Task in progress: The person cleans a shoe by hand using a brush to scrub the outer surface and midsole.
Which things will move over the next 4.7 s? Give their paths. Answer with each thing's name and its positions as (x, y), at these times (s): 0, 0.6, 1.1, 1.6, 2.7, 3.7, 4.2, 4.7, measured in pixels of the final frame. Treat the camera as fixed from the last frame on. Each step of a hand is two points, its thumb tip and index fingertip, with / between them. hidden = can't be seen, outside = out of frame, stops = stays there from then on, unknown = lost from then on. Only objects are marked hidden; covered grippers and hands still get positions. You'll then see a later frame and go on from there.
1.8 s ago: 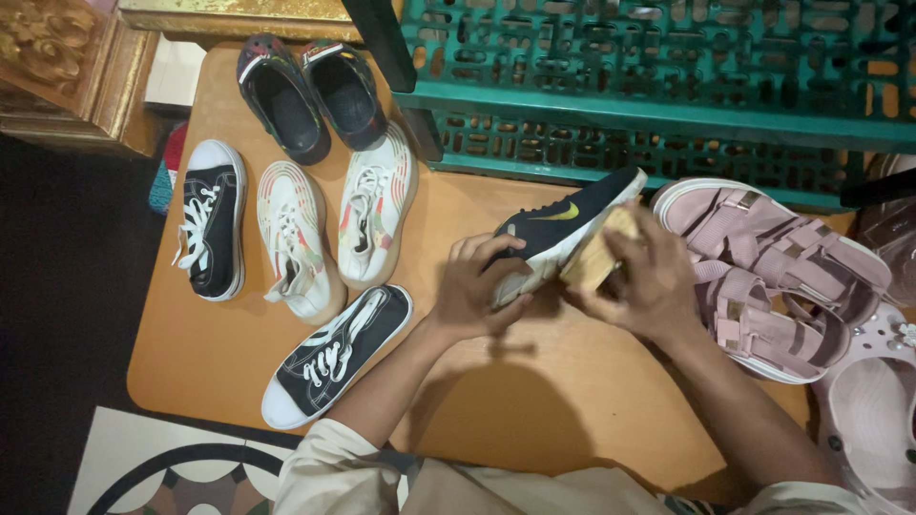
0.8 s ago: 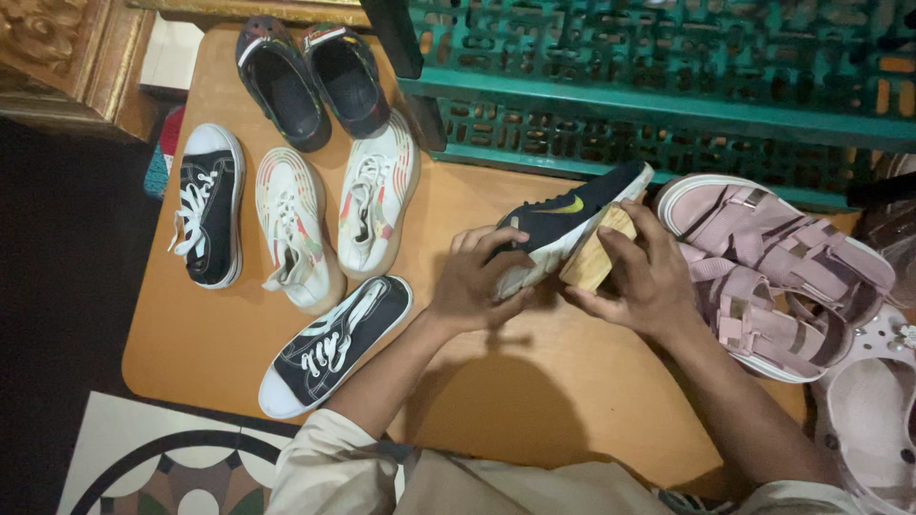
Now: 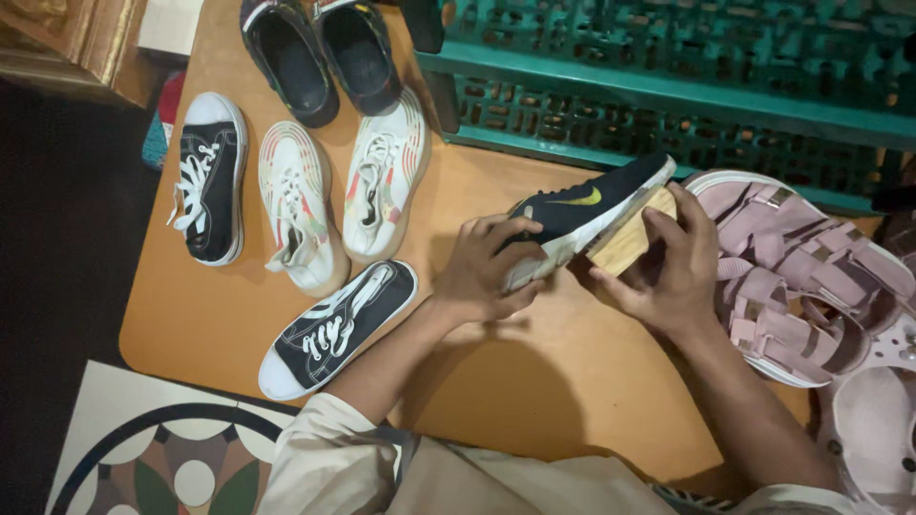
wooden shoe brush: (631, 233) (604, 250) (610, 248) (606, 247) (605, 251) (624, 238) (619, 243) (596, 260)
right hand: (594, 272)/(653, 210) (577, 286)/(615, 230) (578, 286)/(623, 224) (576, 288)/(616, 227) (580, 289)/(615, 230) (587, 279)/(643, 217) (581, 285)/(637, 222) (571, 294)/(605, 239)

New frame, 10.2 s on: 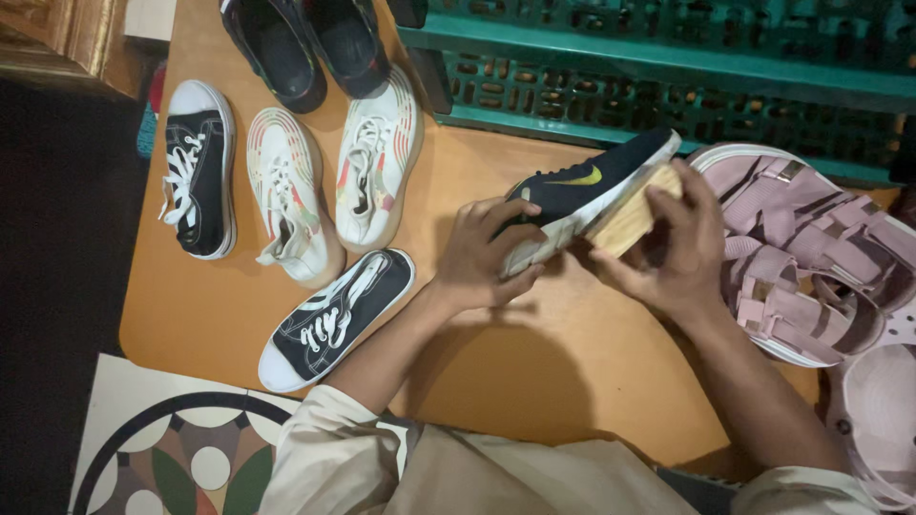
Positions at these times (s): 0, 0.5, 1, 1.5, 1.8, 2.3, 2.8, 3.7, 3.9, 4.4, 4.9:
wooden shoe brush: (633, 212) (638, 209) (618, 223) (615, 224) (614, 227) (613, 227) (617, 227) (611, 234) stops
right hand: (597, 254)/(656, 190) (600, 249)/(662, 187) (583, 263)/(633, 199) (584, 266)/(628, 202) (583, 267)/(626, 204) (579, 269)/(623, 205) (582, 267)/(626, 208) (582, 272)/(621, 211) stops

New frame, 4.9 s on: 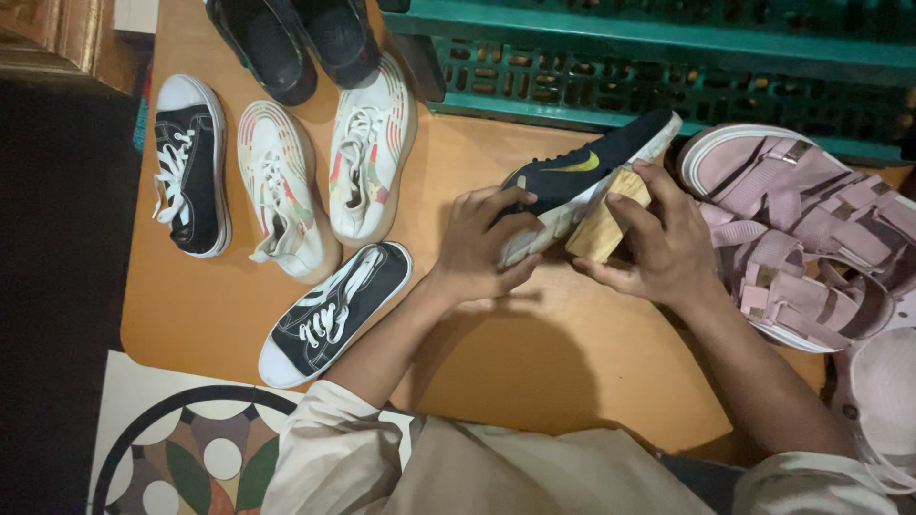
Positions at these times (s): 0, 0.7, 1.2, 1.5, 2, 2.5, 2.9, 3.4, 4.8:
right hand: (580, 259)/(616, 195) (579, 259)/(617, 194) (577, 261)/(615, 195) (578, 259)/(617, 195) (578, 260)/(617, 194) (582, 246)/(638, 184) (578, 250)/(628, 189) (575, 262)/(609, 200) (578, 258)/(610, 199)

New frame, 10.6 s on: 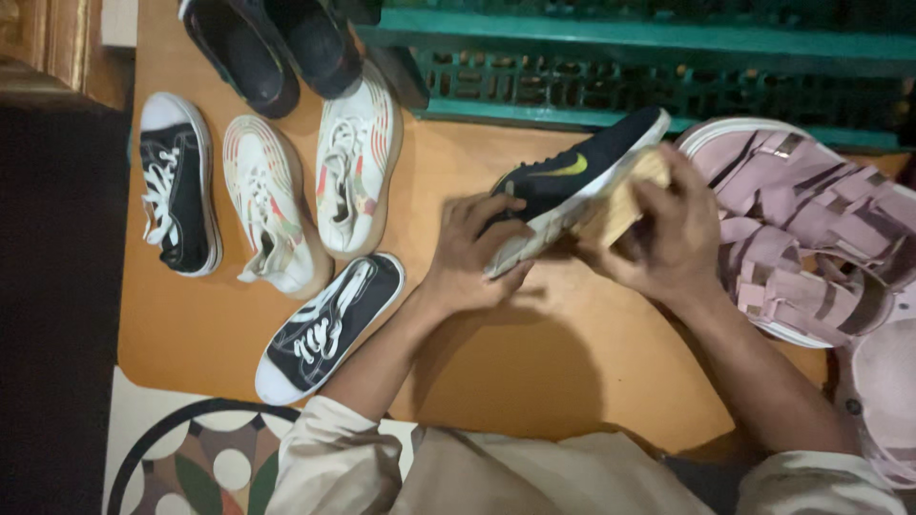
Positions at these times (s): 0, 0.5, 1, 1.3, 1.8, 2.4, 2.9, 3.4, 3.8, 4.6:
black Nike sneaker with yellow swoosh: (571, 183) (571, 186) (566, 184) (561, 192) (553, 183) (553, 165) (556, 163) (555, 160) (534, 167) (523, 175)
wooden shoe brush: (623, 200) (600, 220) (597, 211) (578, 229) (601, 189) (579, 195) (595, 187) (633, 144) (611, 161) (609, 156)
left hand: (525, 266)/(523, 230) (525, 266)/(525, 232) (524, 265)/(522, 232) (523, 265)/(522, 234) (521, 254)/(519, 223) (523, 238)/(521, 205) (510, 223)/(503, 180) (518, 231)/(508, 190) (501, 241)/(503, 221) (489, 225)/(487, 226)
right hand: (585, 247)/(643, 180) (580, 255)/(611, 186) (574, 255)/(613, 188) (564, 268)/(587, 212) (578, 234)/(625, 161) (561, 240)/(583, 173) (573, 234)/(608, 160) (596, 188)/(665, 114) (580, 203)/(637, 129) (583, 202)/(633, 123)

